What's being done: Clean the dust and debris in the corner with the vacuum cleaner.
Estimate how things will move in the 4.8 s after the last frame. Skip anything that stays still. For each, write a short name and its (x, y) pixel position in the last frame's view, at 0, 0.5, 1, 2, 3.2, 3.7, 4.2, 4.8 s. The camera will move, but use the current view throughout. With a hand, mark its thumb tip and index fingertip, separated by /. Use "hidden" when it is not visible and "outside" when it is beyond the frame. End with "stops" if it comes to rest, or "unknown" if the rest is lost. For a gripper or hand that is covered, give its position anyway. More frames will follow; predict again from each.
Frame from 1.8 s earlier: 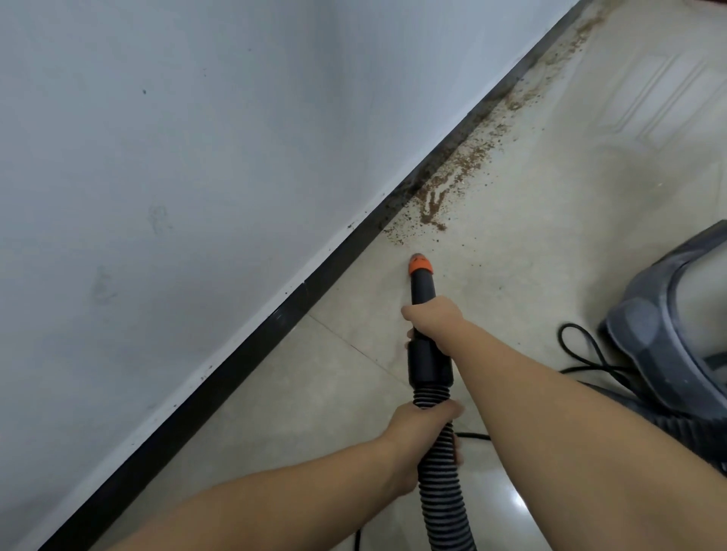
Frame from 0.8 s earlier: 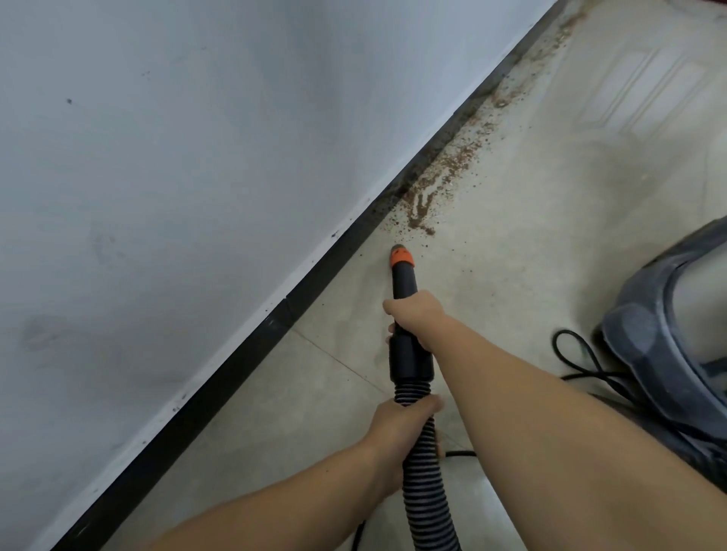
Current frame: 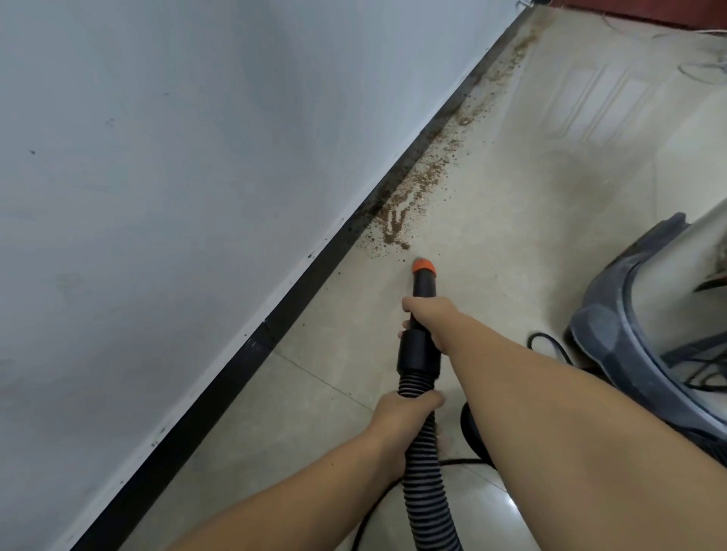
black vacuum hose with orange-collared nozzle: (419, 353) (446, 341) (416, 349) (386, 419) (419, 329) (390, 377) (427, 403) hidden
left hand: (446, 401)/(434, 407) (468, 381)/(455, 390) (448, 387)/(441, 399) (435, 460)/(429, 479) (446, 363)/(442, 373) (432, 414)/(430, 427) (467, 464)/(454, 470) unknown
right hand: (404, 309)/(415, 309) (438, 300)/(450, 301) (391, 309)/(403, 306) (336, 381)/(346, 373) (393, 293)/(406, 290) (350, 340)/(361, 333) (393, 360)/(400, 354) unknown

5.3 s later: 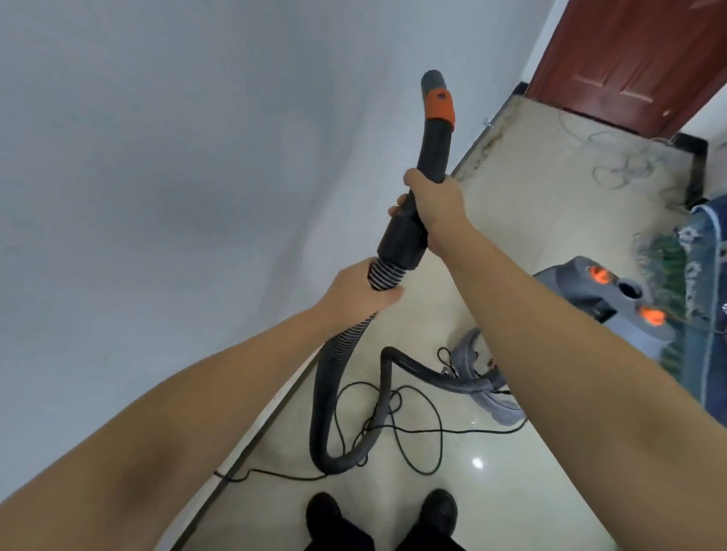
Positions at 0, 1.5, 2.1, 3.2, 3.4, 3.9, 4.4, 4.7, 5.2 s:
black vacuum hose with orange-collared nozzle: (403, 241) (400, 191) (427, 144) (518, 79) (526, 82) (539, 117) (514, 176) (494, 216) (477, 246)
left hand: (401, 289)/(391, 285) (393, 229)/(384, 224) (418, 172)/(408, 172) (514, 97)/(510, 97) (529, 97)/(525, 95) (564, 123)/(556, 128) (536, 174)/(535, 178) (514, 210)/(511, 216) (493, 241)/(493, 245)
right hand: (403, 181)/(410, 181) (408, 142)/(412, 148) (433, 114)/(437, 121) (518, 61)/(522, 63) (523, 62)/(523, 74) (516, 114)/(518, 115) (491, 181)/(491, 178) (476, 223)/(474, 221) (461, 255)/(461, 253)

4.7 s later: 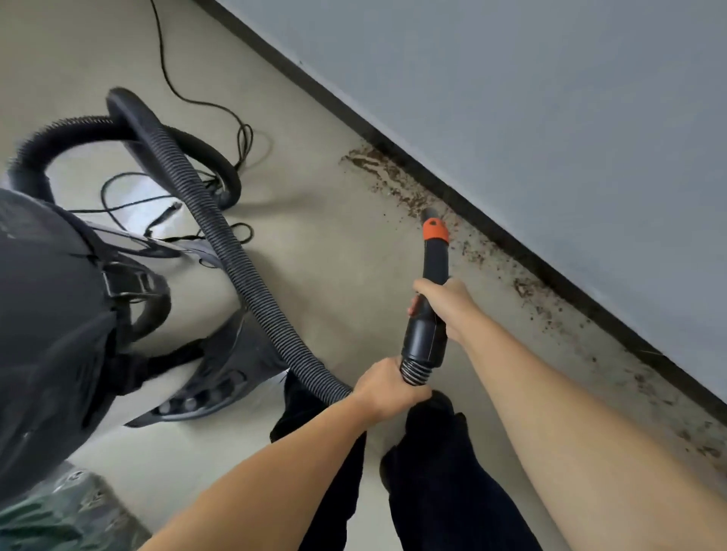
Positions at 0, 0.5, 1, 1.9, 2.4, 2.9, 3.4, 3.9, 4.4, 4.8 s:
black vacuum hose with orange-collared nozzle: (425, 339) (405, 326) (401, 307) (365, 247) (403, 286) (424, 299) (391, 269) (361, 240) (393, 263) (429, 287)
left hand: (427, 392)/(416, 386) (408, 361)/(401, 359) (406, 340)/(401, 339) (376, 271)/(373, 276) (408, 321)/(402, 318) (424, 335)/(419, 332) (398, 301)/(392, 299) (373, 270)/(368, 269) (399, 296)/(393, 295) (430, 322)/(424, 317)
right hand: (414, 292)/(420, 288) (392, 291)/(395, 290) (385, 277)/(388, 274) (347, 222)/(349, 218) (388, 257)/(389, 256) (410, 271)/(414, 267) (375, 243)/(378, 238) (346, 216)/(347, 213) (379, 237)/(380, 234) (416, 259)/(420, 255)

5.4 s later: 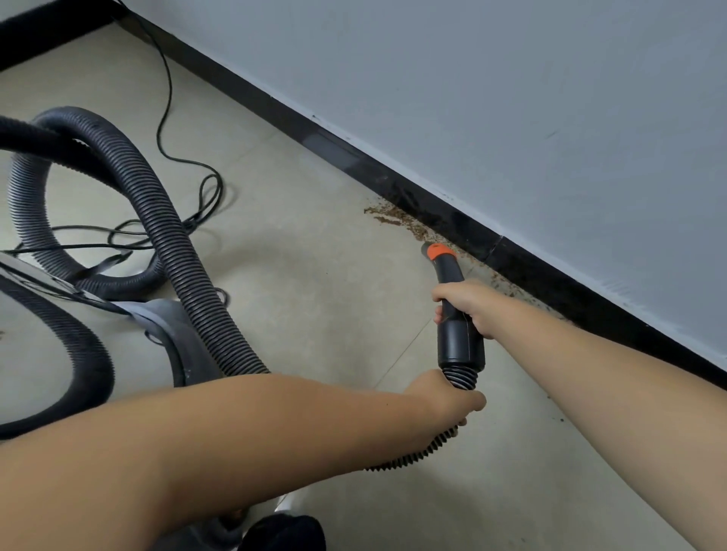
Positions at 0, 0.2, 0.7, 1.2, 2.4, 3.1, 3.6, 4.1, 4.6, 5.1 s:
black vacuum hose with orange-collared nozzle: (460, 343) (432, 318) (385, 284) (427, 319) (437, 322) (413, 284) (406, 367) (460, 451) (473, 535) outside
left hand: (477, 400)/(466, 396) (449, 369)/(440, 366) (400, 324)/(394, 323) (441, 368)/(433, 366) (448, 368)/(439, 360) (432, 322)/(424, 321) unknown
right hand: (433, 304)/(437, 300) (409, 283)/(413, 279) (364, 252)/(368, 248) (405, 281)/(409, 277) (416, 282)/(421, 278) (389, 252)/(391, 249) (362, 329)/(366, 324) (426, 380)/(435, 374) (457, 444)/(465, 440) (477, 543)/(487, 548)

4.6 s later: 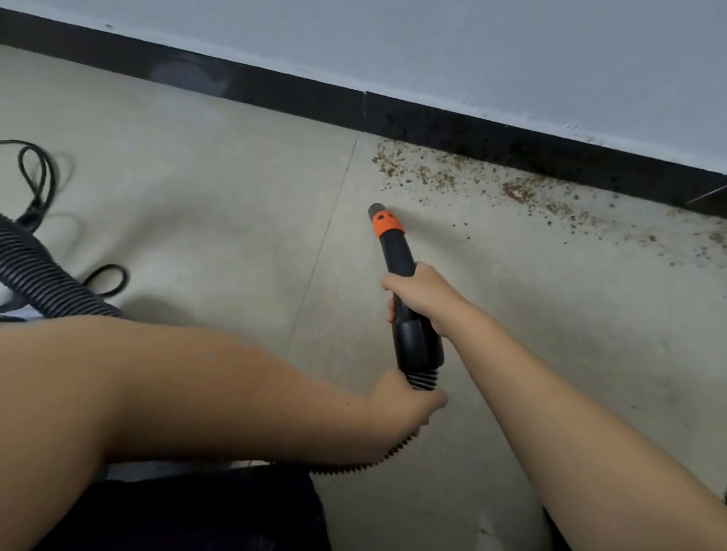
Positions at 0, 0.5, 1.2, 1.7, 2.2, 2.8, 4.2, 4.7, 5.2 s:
black vacuum hose with orange-collared nozzle: (417, 343) (440, 422) (474, 377) (468, 353) (438, 313) (464, 312) (459, 298) (425, 271) (408, 253)
left hand: (442, 395)/(431, 390) (450, 484)/(439, 481) (488, 435)/(477, 433) (483, 407)/(473, 403) (461, 360)/(451, 359) (483, 374)/(470, 366) (471, 356)/(463, 349) (443, 328)/(434, 322) (431, 305)/(421, 300)
right hand: (385, 287)/(391, 282) (423, 348)/(431, 347) (451, 313)/(457, 316) (447, 292)/(453, 294) (411, 261)/(417, 259) (441, 260)/(446, 260) (440, 249)/(445, 249) (403, 229)/(409, 227) (378, 215)/(384, 212)

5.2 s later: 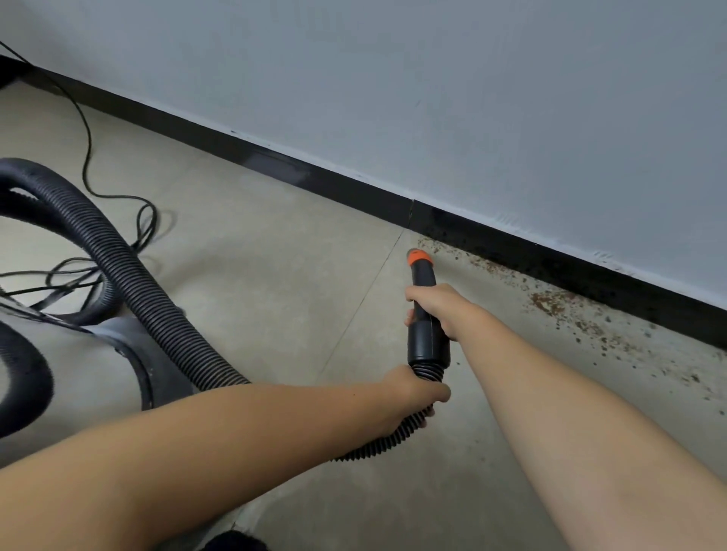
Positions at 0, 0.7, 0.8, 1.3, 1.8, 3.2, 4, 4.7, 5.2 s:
black vacuum hose with orange-collared nozzle: (428, 342) (490, 389) (499, 389) (463, 370) (479, 371) (503, 369) (486, 351) (441, 330) (480, 429)
left hand: (443, 397)/(433, 391) (497, 450)/(487, 439) (505, 449)/(496, 439) (474, 427)/(466, 418) (489, 430)/(480, 421) (509, 427)/(499, 419) (496, 405)/(486, 396) (456, 378)/(448, 372) (480, 496)/(472, 482)
right hand: (407, 302)/(412, 300) (481, 337)/(486, 338) (491, 337)/(497, 337) (449, 320)/(452, 320) (462, 322)/(466, 322) (488, 319)/(491, 321) (468, 305)/(471, 306) (419, 288)/(424, 289) (469, 367)/(475, 370)

